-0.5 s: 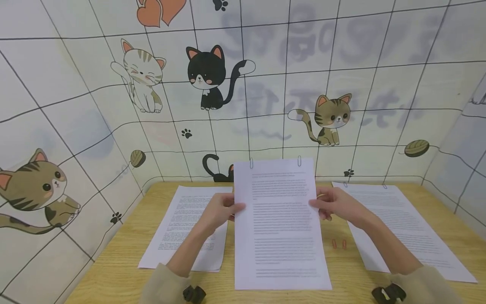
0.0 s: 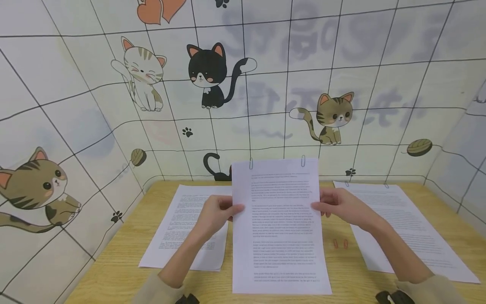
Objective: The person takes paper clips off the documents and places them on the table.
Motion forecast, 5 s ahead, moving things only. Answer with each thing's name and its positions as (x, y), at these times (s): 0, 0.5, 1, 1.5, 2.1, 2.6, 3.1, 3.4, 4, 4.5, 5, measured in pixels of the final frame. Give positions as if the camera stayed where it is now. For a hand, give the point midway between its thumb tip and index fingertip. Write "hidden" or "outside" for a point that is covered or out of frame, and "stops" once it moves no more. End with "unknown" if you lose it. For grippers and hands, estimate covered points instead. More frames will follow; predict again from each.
printed paper document: (279, 223) (278, 225) (280, 230) (283, 234) (283, 234) (282, 234) (280, 231) stops
green paper clip: (303, 161) (307, 163) (313, 170) (320, 175) (322, 176) (330, 169) (337, 168) (340, 176) (341, 206) (345, 228) (350, 248)
green paper clip: (251, 164) (251, 166) (256, 168) (260, 172) (261, 173) (258, 172) (253, 167) stops
right hand: (314, 206) (317, 192) (326, 168) (326, 171) (327, 172) (337, 166) (346, 166) (347, 174) (345, 202) (349, 226) (355, 245)

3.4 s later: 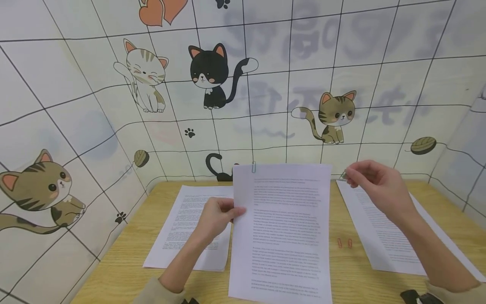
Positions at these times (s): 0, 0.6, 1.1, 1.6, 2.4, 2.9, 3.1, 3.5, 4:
green paper clip: (343, 175) (344, 206) (348, 228) (353, 248) (354, 256) stops
right hand: (350, 173) (348, 201) (352, 225) (358, 245) (359, 253) (359, 230) (356, 220) (347, 199) (335, 179)

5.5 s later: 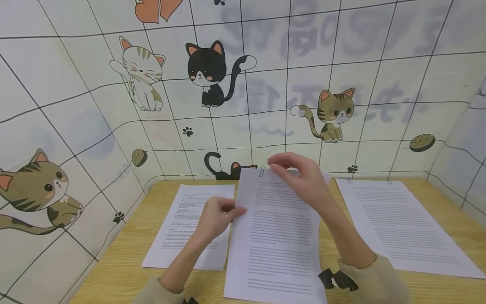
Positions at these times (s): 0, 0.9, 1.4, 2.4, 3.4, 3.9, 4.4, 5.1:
green paper clip: (262, 171) (264, 176) (265, 174) (280, 163) (321, 179) (332, 194) (333, 219) (339, 245)
right hand: (273, 165) (270, 171) (271, 170) (288, 158) (329, 178) (340, 193) (340, 215) (346, 243)

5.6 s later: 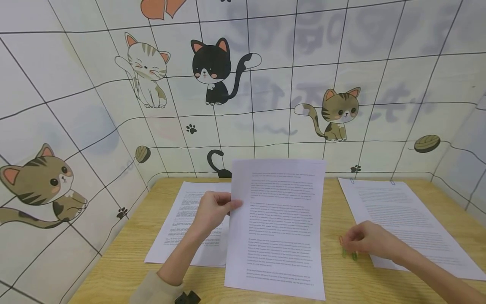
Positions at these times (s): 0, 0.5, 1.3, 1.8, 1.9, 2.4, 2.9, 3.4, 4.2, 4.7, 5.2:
printed paper document: (276, 225) (276, 225) (276, 225) (276, 225) (276, 225) (275, 220) (276, 218) (280, 211) (282, 215) (282, 218) (280, 222)
right hand: (348, 247) (348, 247) (350, 208) (339, 195) (336, 194) (318, 198) (317, 205) (320, 200) (314, 198) (314, 202) (310, 207)

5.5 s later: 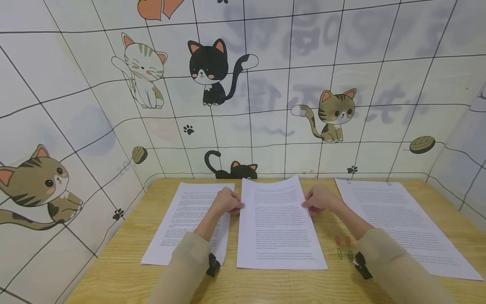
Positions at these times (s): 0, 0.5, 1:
right hand: (308, 208) (311, 207) (321, 199)

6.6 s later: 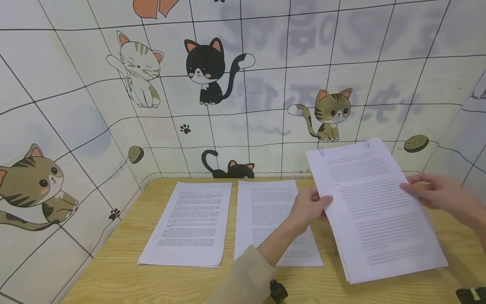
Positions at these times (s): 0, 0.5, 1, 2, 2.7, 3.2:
printed paper document with blue clips: (370, 209) (352, 209) (326, 207) (283, 220) (279, 226) (278, 228)
left hand: (337, 200) (314, 195) (288, 193) (250, 208) (246, 209) (245, 209)
right hand: (405, 186) (383, 194) (360, 196) (321, 211) (325, 182) (326, 164)

